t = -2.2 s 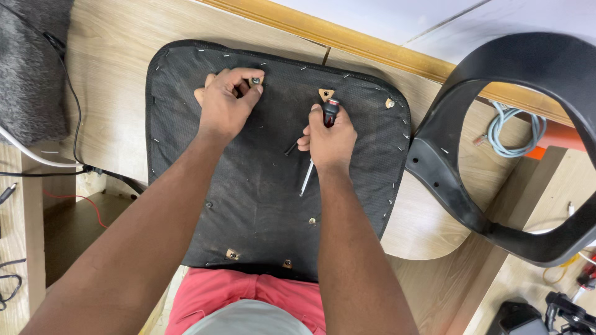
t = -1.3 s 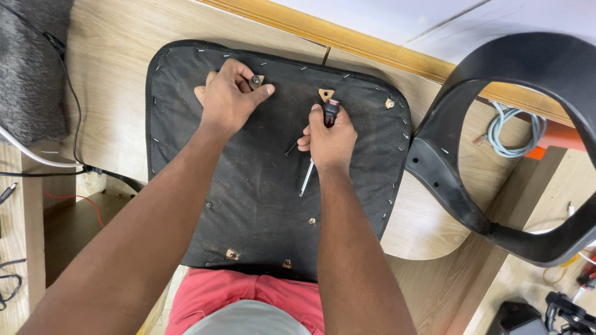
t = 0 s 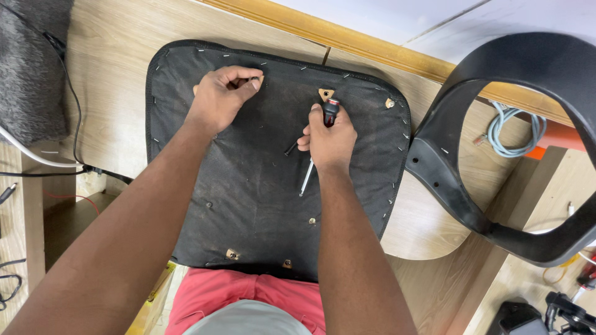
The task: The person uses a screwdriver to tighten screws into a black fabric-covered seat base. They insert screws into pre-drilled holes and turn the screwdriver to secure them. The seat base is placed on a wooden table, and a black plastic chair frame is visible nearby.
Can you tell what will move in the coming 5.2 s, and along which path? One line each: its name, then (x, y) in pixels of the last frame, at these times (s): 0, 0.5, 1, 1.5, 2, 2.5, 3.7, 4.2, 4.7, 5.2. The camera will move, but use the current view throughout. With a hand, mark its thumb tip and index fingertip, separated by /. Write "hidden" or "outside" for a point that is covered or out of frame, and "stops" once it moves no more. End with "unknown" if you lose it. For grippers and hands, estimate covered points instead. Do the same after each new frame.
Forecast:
left hand: (259, 83)/(258, 79) (258, 80)/(255, 83) (259, 80)/(253, 85) (261, 81)/(253, 84) (256, 69)/(248, 86) (258, 84)/(258, 74) (264, 67)/(254, 83) (260, 76)/(257, 76) (255, 82)/(257, 69) (263, 76)/(260, 76)

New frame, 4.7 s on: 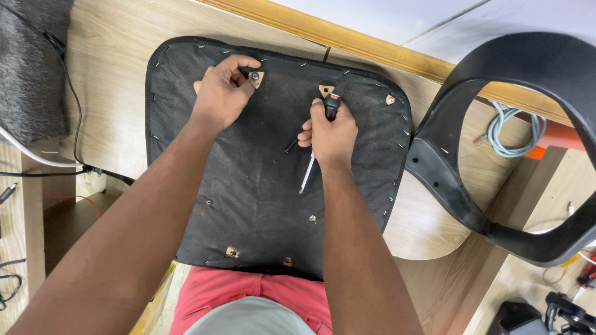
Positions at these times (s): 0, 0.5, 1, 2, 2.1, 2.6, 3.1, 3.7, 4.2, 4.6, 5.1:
red and black screwdriver: (318, 142) (318, 142) (318, 143) (318, 143) (317, 143) (317, 143) (317, 147) (348, 167) (332, 182) (331, 187) (328, 189)
black bolt: (254, 76) (254, 75) (255, 77) (255, 75) (257, 76) (262, 80) (257, 94) (306, 156) hidden hidden hidden
black bolt: (291, 146) (291, 146) (291, 146) (291, 146) (291, 146) (291, 146) (291, 146) (291, 146) (291, 146) (303, 150) (318, 156)
left hand: (255, 82)/(256, 69) (263, 76)/(260, 76) (249, 64)/(250, 67) (262, 79)/(256, 78) (262, 73)/(251, 84) (262, 86)/(259, 77) (255, 102)/(253, 98) (307, 168)/(305, 145) (315, 182)/(318, 158) (311, 173)/(311, 168) (312, 167)/(309, 162)
right hand: (317, 99)/(313, 108) (316, 100)/(313, 109) (316, 100)/(313, 107) (316, 100)/(314, 106) (316, 101)/(314, 106) (317, 100)/(313, 106) (317, 106)/(313, 114) (371, 134)/(359, 142) (339, 157)/(338, 159) (329, 162)/(329, 162) (320, 173)/(327, 167)

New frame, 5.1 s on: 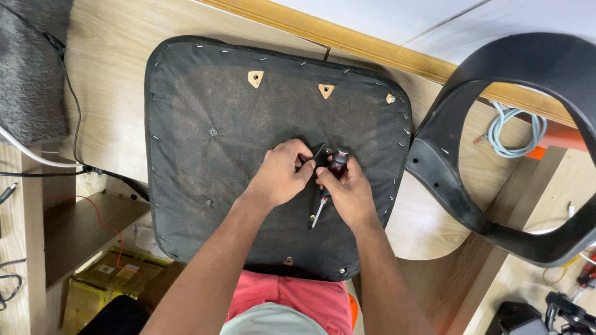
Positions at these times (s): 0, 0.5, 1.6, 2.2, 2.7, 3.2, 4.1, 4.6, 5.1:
red and black screwdriver: (328, 186) (322, 182) (324, 187) (312, 185) (335, 185) (334, 185) (324, 186) (334, 181) (333, 157)
black bolt: hidden hidden (300, 164) (297, 171) (302, 161) (303, 168) (288, 150) (275, 153) (273, 153)
left hand: (312, 164)/(308, 160) (308, 167)/(305, 160) (296, 169)/(296, 158) (298, 176)/(298, 169) (304, 170)/(309, 157) (303, 177)/(309, 159) (280, 137)/(303, 137) (289, 152)/(292, 146) (274, 157)/(280, 159)
right hand: (320, 171)/(327, 164) (314, 161)/(329, 157) (315, 168)/(323, 162) (297, 182)/(302, 168) (312, 168)/(318, 162) (313, 171)/(321, 157) (304, 161)/(310, 156) (320, 151)/(325, 151) (318, 148)/(329, 143)

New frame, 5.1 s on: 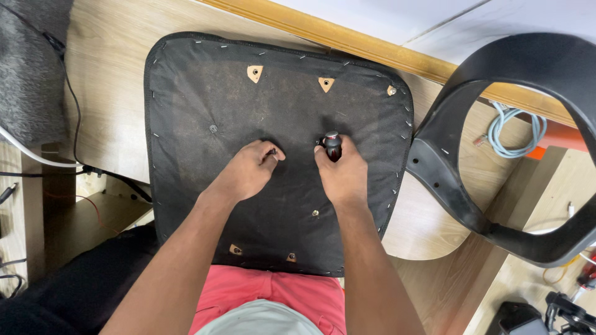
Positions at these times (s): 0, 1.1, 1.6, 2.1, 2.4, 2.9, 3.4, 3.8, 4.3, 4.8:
red and black screwdriver: (333, 156) (344, 117) (344, 107) (349, 107) (348, 108) (345, 100) (337, 86) (346, 91) (335, 85) (337, 85)
left hand: (275, 156)/(280, 158) (302, 181)/(267, 103) (302, 181)/(268, 102) unknown
right hand: (318, 148)/(329, 143) (333, 82)/(329, 87) (331, 69)/(327, 79) (326, 72)/(326, 81) (323, 75)/(326, 81) (326, 77)/(334, 83) (322, 75)/(335, 83) (332, 75)/(339, 84) (321, 79)/(338, 65) (322, 81)/(336, 72)

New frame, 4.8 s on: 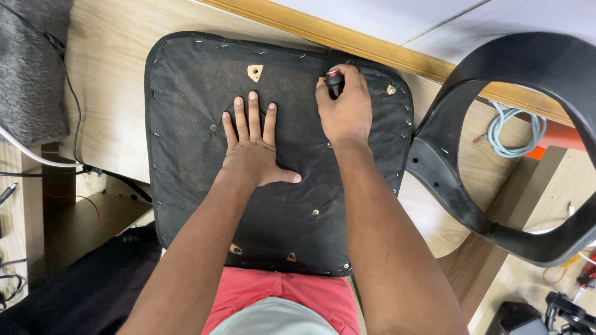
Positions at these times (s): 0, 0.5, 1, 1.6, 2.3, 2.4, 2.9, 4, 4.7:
red and black screwdriver: (336, 87) (340, 89) (341, 87) (337, 102) (339, 128) (340, 128) (336, 131) (334, 138) (334, 148)
right hand: (321, 83)/(335, 74) (319, 80)/(338, 74) (324, 82)/(334, 78) (320, 84)/(322, 74) (322, 81)/(331, 76) (322, 82)/(329, 78) (322, 85)/(328, 79) (326, 83)/(326, 76) (325, 88)/(325, 85)

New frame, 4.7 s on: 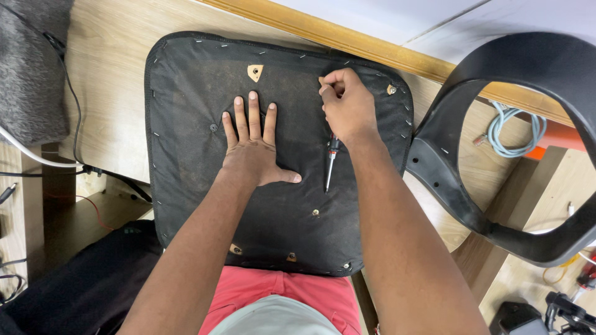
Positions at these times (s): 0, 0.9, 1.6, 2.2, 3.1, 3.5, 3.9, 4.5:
red and black screwdriver: (333, 148) (330, 169) (327, 176) (328, 175) (322, 202) stops
black bolt: (327, 84) (316, 110) (309, 99) (309, 99) (295, 106) (281, 110) (282, 107) (333, 82)
left hand: (302, 182)/(269, 105) (298, 180)/(269, 105) (265, 143)/(271, 131) (295, 122)/(296, 100) (294, 111)/(287, 111) (276, 120)/(269, 113) (275, 128)/(276, 120) (308, 174)/(284, 100)
right hand: (324, 89)/(324, 85) (318, 122)/(316, 102) (324, 149)/(343, 128) (318, 147)/(343, 127) (303, 137)/(314, 110) (293, 131)/(300, 109) (287, 120)/(293, 110) (335, 85)/(334, 76)

